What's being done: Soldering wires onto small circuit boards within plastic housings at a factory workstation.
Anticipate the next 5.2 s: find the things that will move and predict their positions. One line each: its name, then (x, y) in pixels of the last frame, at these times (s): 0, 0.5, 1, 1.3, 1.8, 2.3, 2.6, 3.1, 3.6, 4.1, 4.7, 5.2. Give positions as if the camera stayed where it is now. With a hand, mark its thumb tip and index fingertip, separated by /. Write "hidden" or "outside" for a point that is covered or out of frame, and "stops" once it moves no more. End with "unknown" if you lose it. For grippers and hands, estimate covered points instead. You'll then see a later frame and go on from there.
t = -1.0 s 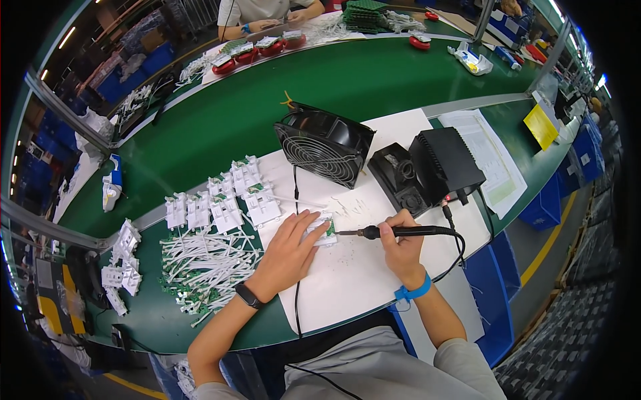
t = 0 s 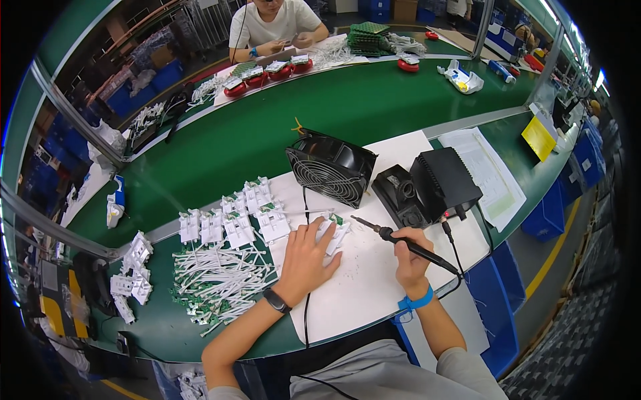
black soldering iron: (403, 241) (397, 237) (390, 239) (379, 238) (374, 236) (372, 236) (373, 237) (389, 240) (388, 241) (404, 241) (435, 198) (426, 190)
left hand: (338, 250)/(332, 225) (332, 256)/(328, 233) stops
right hand: (397, 239)/(396, 234) (394, 232)/(397, 227) (393, 229)/(393, 235) (375, 232)/(378, 234) (370, 230)/(373, 233) (368, 229)/(374, 236) (371, 229)/(375, 235) (388, 230)/(392, 237) (386, 231)/(391, 239) (409, 229)/(408, 239) (429, 186)/(429, 196) (418, 182)/(418, 181)

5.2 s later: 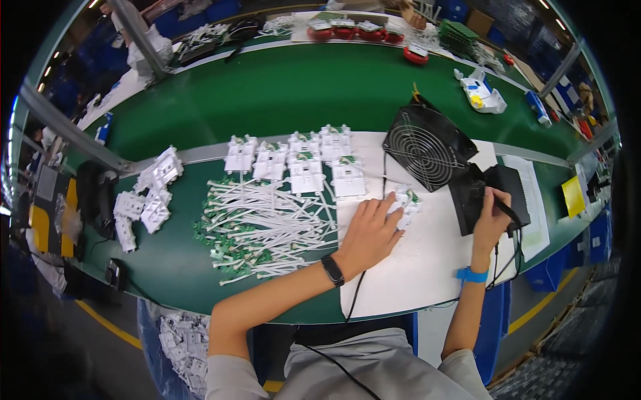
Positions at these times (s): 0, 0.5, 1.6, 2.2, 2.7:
white plastic housing with green circuit board: (405, 207) (412, 210) (206, 151) (212, 154) (216, 158)
left hand: (399, 231)/(400, 209) (407, 231)/(408, 209) (214, 164)/(201, 154) (210, 165)/(214, 159) (275, 168)/(240, 176)
right hand: (489, 189)/(488, 189) (484, 196)/(496, 185) (462, 233)/(457, 229) stops

